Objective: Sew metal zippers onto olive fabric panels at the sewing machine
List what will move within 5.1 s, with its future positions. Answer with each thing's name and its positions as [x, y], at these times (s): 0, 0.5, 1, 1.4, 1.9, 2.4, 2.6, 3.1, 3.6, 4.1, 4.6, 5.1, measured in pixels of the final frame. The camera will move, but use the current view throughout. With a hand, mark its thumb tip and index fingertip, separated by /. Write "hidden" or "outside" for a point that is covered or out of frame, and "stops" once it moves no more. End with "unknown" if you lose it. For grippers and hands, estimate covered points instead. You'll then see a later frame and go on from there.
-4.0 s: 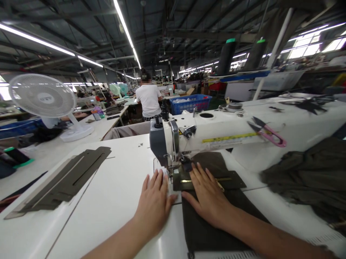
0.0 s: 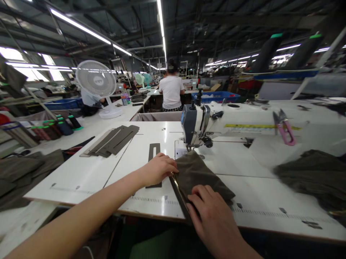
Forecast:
olive fabric panel with gold zipper: [197, 180] [272, 227] [221, 201] [229, 209] [231, 198] [228, 194] [221, 190] [221, 186] [220, 184] [219, 187] [223, 188] [220, 179]
slotted olive fabric strip: [155, 160] [155, 160] [155, 160] [155, 160] [155, 160] [155, 160] [155, 160] [155, 160] [171, 186] [173, 184] [198, 188] [198, 178]
left hand: [171, 173]/[179, 176] [221, 196]/[216, 199] [192, 208]/[199, 182] [207, 218]/[206, 180] [208, 217]/[202, 171] [207, 214]/[199, 166] [207, 209]/[198, 162] [188, 237]/[198, 206] [155, 211]/[171, 182] [169, 170]/[178, 166] [186, 171]/[193, 168] [188, 170]/[193, 165]
right hand: [192, 200]/[188, 205] [255, 161]/[248, 166] [211, 162]/[211, 162] [235, 178]/[247, 182] [233, 164]/[235, 161] [233, 161]/[229, 156] [219, 168]/[212, 158] [205, 181]/[197, 167] [205, 180]/[200, 164] [203, 177]/[196, 165] [204, 179]/[193, 166] [194, 173]/[189, 159]

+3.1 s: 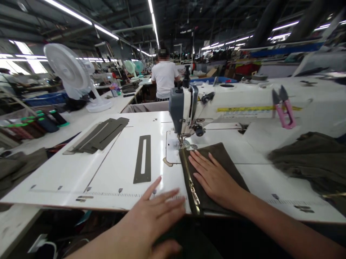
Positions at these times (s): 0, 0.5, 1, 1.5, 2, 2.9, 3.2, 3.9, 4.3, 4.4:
olive fabric panel with gold zipper: [212, 176] [211, 174] [210, 177] [214, 178] [211, 169] [215, 170] [215, 177] [212, 165] [212, 161] [212, 162]
slotted olive fabric strip: [143, 158] [157, 187] [157, 185] [184, 184] [179, 177] [178, 175] [182, 182] [187, 171] stops
left hand: [173, 234]/[185, 201] [141, 208]/[157, 177] [155, 164]/[166, 159] [176, 164]/[183, 160] [177, 162]/[183, 156] [177, 161]/[185, 157] [174, 164]/[183, 159] [179, 154]/[186, 149] stops
right hand: [196, 173]/[188, 158] [196, 171]/[191, 154] [194, 168]/[187, 156] [194, 170]/[184, 157] [184, 165]/[179, 150] [187, 163]/[184, 149] [191, 171]/[182, 155] [189, 161]/[182, 148] [191, 163]/[184, 149] [192, 163]/[184, 149]

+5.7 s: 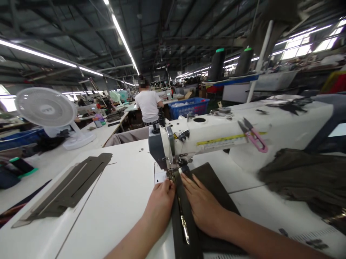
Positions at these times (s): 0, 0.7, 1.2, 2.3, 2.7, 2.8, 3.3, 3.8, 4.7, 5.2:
olive fabric panel with gold zipper: [210, 200] [205, 195] [206, 199] [199, 178] [198, 175] [199, 173] [201, 175] [201, 172] [201, 175] [201, 176]
slotted olive fabric strip: [183, 212] [175, 201] [182, 204] [177, 182] [175, 180] [175, 181] [176, 180] stops
left hand: [172, 194]/[178, 187] [169, 200]/[178, 193] [175, 213]/[180, 204] [166, 191]/[175, 188] [168, 195]/[175, 188] [168, 195]/[173, 191] [176, 205]/[183, 200] [174, 200]/[179, 201] [177, 199]/[180, 198] [174, 202]/[179, 202]
right hand: [183, 201]/[174, 183] [185, 237]/[181, 234] [192, 243]/[182, 240] [181, 203]/[180, 208] [180, 197]/[178, 195] [179, 194]/[179, 188] [179, 180]/[179, 184] [181, 174]/[180, 175] [183, 171]/[182, 170] [182, 169]/[184, 170]

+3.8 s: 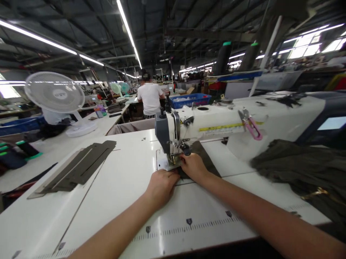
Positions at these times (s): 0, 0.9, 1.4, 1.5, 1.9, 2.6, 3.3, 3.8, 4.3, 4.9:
left hand: [174, 180]/[178, 181] [177, 179]/[179, 179] [174, 182]/[178, 183] [174, 182]/[178, 182] [172, 188]/[172, 180] [172, 183]/[179, 181] [174, 179]/[178, 178] [171, 174]/[177, 173] [174, 173]/[176, 174] [173, 166]/[174, 169]
right hand: [181, 159]/[179, 161] [183, 158]/[182, 157] [182, 156]/[184, 157] [182, 155]/[184, 156] [185, 175]/[181, 173] [189, 177]/[179, 175] [188, 173]/[180, 174] [185, 177]/[180, 177] [185, 177]/[178, 176] [182, 171]/[176, 169]

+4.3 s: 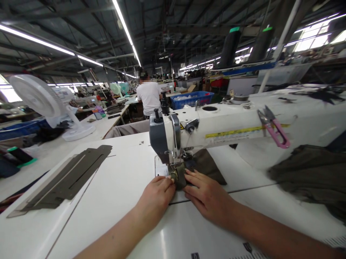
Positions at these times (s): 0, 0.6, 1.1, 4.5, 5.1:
olive fabric panel with gold zipper: [201, 167] [201, 163] [201, 165] [216, 203] [208, 205]
slotted olive fabric strip: [177, 175] [178, 171] [178, 172] [201, 174] [203, 170]
left hand: [175, 189]/[178, 188] [173, 179]/[176, 181] [171, 179]/[174, 180] [169, 183]/[172, 179] [168, 179]/[173, 178]
right hand: [188, 193]/[181, 191] [185, 184]/[178, 181] [185, 184]/[179, 183] unknown

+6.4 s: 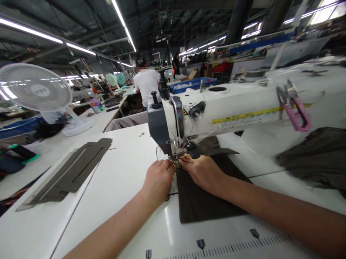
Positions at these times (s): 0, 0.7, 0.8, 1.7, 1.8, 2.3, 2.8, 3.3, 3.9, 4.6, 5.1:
olive fabric panel with gold zipper: [208, 189] [208, 183] [209, 183] [196, 224] [197, 224] [209, 198] [215, 201] [216, 197] [216, 195] [217, 199] [217, 198]
slotted olive fabric strip: [207, 155] [204, 154] [205, 154] [205, 200] [207, 203] [213, 188] [188, 205] [193, 204] [196, 208] [191, 210] [192, 211]
left hand: [171, 171]/[173, 171] [169, 168]/[172, 169] [169, 169]/[172, 169] [187, 191]/[192, 191] [187, 189]/[191, 188] [173, 168]/[174, 173] [175, 221]/[189, 216] [177, 193]/[185, 187] [179, 189]/[185, 183] [175, 184]/[180, 187] [178, 183]/[185, 179]
right hand: [185, 165]/[180, 165] [186, 163]/[182, 163] [193, 163]/[189, 161] [215, 224]/[206, 200] [214, 220]/[205, 196] outside/[154, 250] [216, 153]/[205, 151] [205, 145]/[211, 153] [191, 171]/[185, 165] [187, 185]/[180, 168] [187, 185]/[180, 168]

